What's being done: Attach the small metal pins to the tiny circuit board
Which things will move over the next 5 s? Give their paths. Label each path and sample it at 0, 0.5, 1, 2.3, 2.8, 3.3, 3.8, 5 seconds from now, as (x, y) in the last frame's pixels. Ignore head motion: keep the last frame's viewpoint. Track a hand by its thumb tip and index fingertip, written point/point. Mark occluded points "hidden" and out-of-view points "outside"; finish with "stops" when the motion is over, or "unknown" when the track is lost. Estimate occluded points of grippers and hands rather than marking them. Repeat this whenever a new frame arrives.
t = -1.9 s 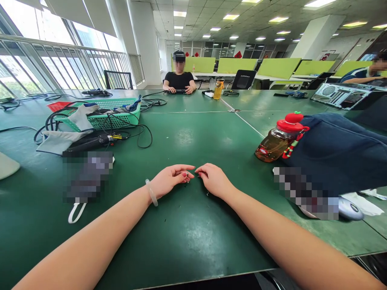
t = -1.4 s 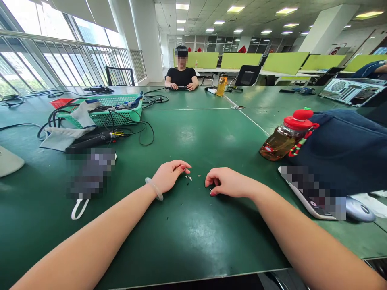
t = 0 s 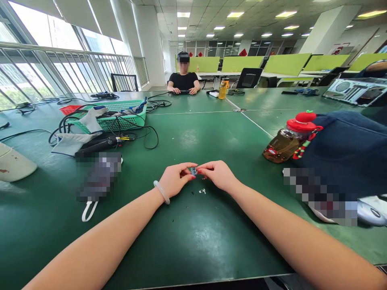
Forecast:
tiny blue circuit board: (193, 171) (195, 174) (195, 176) (191, 174) (191, 177) (192, 177) (193, 180) (194, 182)
left hand: (194, 176)/(197, 167) (195, 179)/(200, 170) (197, 181)/(202, 170) (192, 178)/(195, 173) (196, 184)/(193, 178) (196, 183)/(193, 176) (196, 185)/(195, 179) (198, 188)/(195, 181)
right hand: (198, 171)/(194, 171) (199, 174)/(196, 175) (197, 176)/(196, 177) (203, 176)/(203, 179) (197, 175)/(196, 179) (199, 174)/(199, 174) (199, 180)/(202, 184) (202, 183)/(200, 185)

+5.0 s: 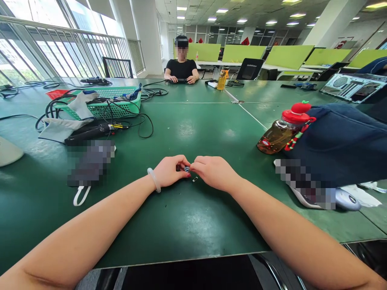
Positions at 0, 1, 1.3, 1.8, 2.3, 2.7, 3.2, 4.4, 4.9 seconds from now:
tiny blue circuit board: (187, 169) (181, 164) (185, 164) (186, 164) (185, 162) (187, 167) (187, 168) (183, 165) (184, 163)
small silver metal pin: (194, 180) (194, 180) (194, 180) (194, 180) (194, 180) (193, 179) (195, 166) hidden hidden
left hand: (191, 175)/(189, 169) (184, 168)/(183, 162) (188, 170)/(185, 164) (189, 170)/(186, 163) (189, 168)/(186, 162) (189, 174)/(187, 167) (189, 176)/(188, 168) (190, 169)/(194, 164) (135, 151)/(138, 148)
right hand: (195, 170)/(193, 172) (189, 177)/(188, 178) (193, 164)/(193, 166) (193, 165)/(196, 169) (195, 173)/(193, 164) (195, 178)/(197, 179) (199, 166)/(198, 170) (185, 171)/(189, 171) (195, 161)/(196, 165)

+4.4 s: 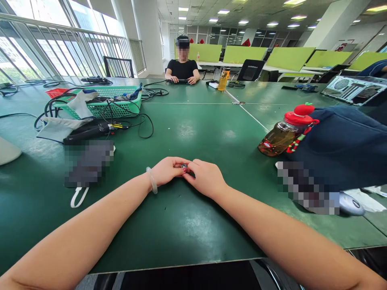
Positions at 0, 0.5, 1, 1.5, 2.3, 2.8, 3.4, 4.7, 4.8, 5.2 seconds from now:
tiny blue circuit board: (184, 167) (184, 164) (185, 161) (185, 158) (180, 157) (180, 157) (188, 162) (181, 162) (181, 162) (184, 165)
left hand: (191, 171)/(195, 165) (135, 152)/(138, 149) (139, 144)/(140, 142) (190, 160)/(192, 155) (184, 156)/(187, 154) (182, 159)/(186, 154) (188, 165)/(192, 157) (183, 165)/(187, 162) (183, 165)/(188, 162) (191, 170)/(189, 166)
right hand: (185, 173)/(190, 172) (196, 162)/(197, 166) (196, 164)/(195, 167) (193, 172)/(190, 169) (189, 175)/(187, 172) (186, 173)/(185, 175) (190, 159)/(190, 161) (191, 170)/(193, 172) (191, 170)/(192, 173) (191, 166)/(190, 169)

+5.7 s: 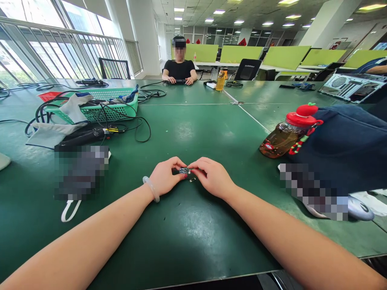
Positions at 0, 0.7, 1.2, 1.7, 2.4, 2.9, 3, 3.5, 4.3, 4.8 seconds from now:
left hand: (188, 175)/(186, 169) (185, 175)/(184, 169) (191, 180)/(188, 174) (184, 171)/(183, 167) (191, 176)/(184, 169) (191, 177)/(186, 171) (191, 176)/(186, 170) (190, 178)/(186, 170) (190, 183)/(188, 175) (191, 185)/(189, 176)
right hand: (194, 170)/(188, 170) (193, 170)/(192, 173) (189, 174)/(191, 173) (190, 177)/(190, 179) (192, 168)/(193, 171) (192, 170)/(189, 170) (192, 170)/(188, 168) (193, 178)/(195, 179) (200, 172)/(200, 176) (193, 174)/(191, 177)

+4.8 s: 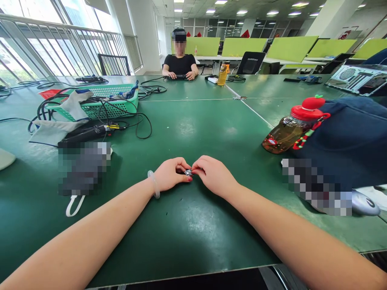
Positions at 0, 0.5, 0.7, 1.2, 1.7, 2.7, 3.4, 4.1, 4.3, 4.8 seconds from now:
tiny blue circuit board: (187, 172) (187, 167) (187, 167) (166, 154) (173, 158) (189, 166) (183, 160) (186, 164) stops
left hand: (192, 181)/(190, 172) (190, 173)/(190, 165) (191, 171)/(193, 163) (169, 157)/(174, 154) (131, 153)/(133, 151) (193, 164)/(196, 161) (185, 162)/(189, 158) (189, 169)/(191, 160) stops
right hand: (194, 169)/(193, 173) (192, 171)/(192, 169) (188, 172)/(192, 170) (188, 171)/(192, 173) (195, 165)/(197, 172) (190, 175)/(189, 170) (195, 170)/(188, 169) (198, 167)/(191, 166) (201, 168)/(194, 162) (198, 168)/(194, 165)

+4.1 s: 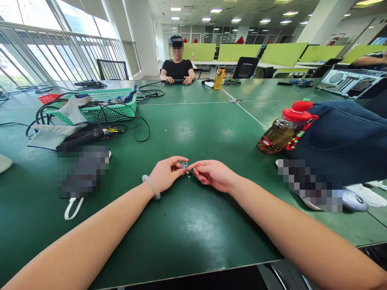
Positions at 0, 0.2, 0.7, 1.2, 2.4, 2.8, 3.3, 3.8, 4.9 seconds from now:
left hand: (187, 170)/(188, 162) (186, 170)/(188, 162) (186, 170)/(188, 162) (186, 170)/(188, 163) (188, 173)/(192, 161) (184, 168)/(187, 163) (188, 173)/(187, 166) (185, 172)/(184, 165) (192, 179)/(187, 172)

